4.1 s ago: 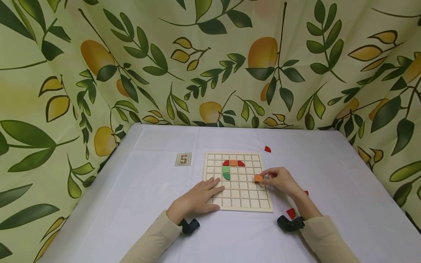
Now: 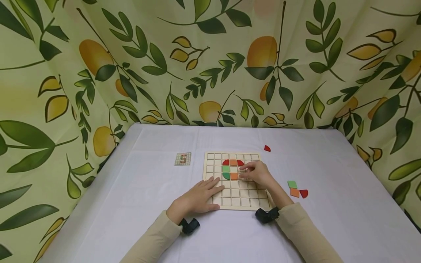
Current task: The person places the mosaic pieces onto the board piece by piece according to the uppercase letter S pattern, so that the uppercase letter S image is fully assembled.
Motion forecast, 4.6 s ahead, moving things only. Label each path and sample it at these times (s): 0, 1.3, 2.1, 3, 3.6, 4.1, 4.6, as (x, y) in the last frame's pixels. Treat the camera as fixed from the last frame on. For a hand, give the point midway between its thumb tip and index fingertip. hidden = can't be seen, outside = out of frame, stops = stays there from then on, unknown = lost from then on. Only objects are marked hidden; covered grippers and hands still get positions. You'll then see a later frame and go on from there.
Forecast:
right hand: (242, 174) (266, 154) (273, 150) stops

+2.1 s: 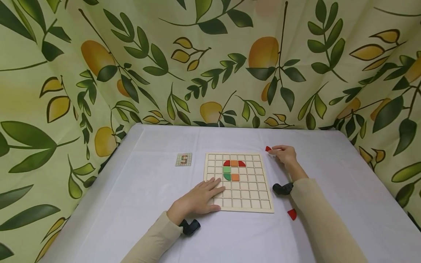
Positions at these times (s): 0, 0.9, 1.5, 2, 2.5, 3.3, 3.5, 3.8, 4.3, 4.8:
red quarter-circle tile: (268, 149) (268, 148) (268, 149) (267, 149) (267, 149) (264, 150) (263, 151) (263, 153) (261, 156) (257, 160)
right hand: (274, 151) (273, 150) (273, 151) (272, 151) (272, 152) (269, 152) (268, 153) (267, 155) (266, 158) (262, 161)

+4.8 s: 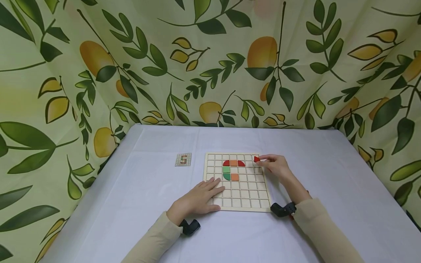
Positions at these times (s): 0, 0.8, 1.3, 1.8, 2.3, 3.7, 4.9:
red quarter-circle tile: (257, 159) (251, 167) (248, 171) (245, 172) (244, 175) stops
right hand: (261, 161) (255, 169) (252, 173) (249, 175) (247, 177) (246, 179) (255, 177)

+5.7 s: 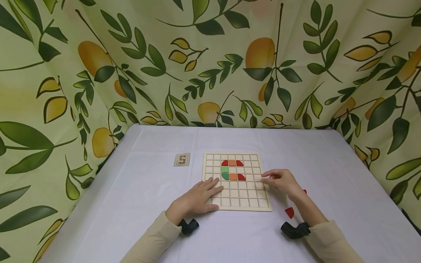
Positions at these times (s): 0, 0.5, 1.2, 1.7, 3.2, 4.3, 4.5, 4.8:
light green square tile: (291, 185) (291, 185) (291, 185) (291, 185) (290, 181) (282, 181) (280, 181) (274, 181)
right hand: (265, 180) (273, 180) (285, 179) (290, 183) (296, 185) (288, 183) (286, 184) (280, 184)

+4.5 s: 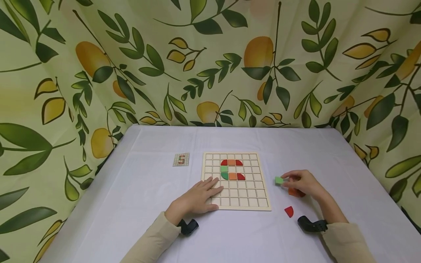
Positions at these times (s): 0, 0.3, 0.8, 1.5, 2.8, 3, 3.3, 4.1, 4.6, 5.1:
light green square tile: (279, 180) (273, 180) (266, 181) (258, 183) (246, 184) (245, 184) stops
right hand: (285, 183) (279, 183) (272, 184) (262, 186) (251, 187) stops

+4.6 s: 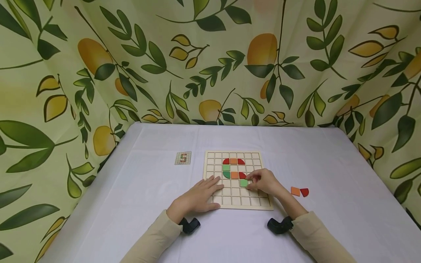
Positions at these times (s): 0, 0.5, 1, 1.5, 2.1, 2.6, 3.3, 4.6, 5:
right hand: (249, 186) (249, 186) (256, 185) (263, 187) (271, 189) (278, 194) (288, 206) (295, 214) (296, 216)

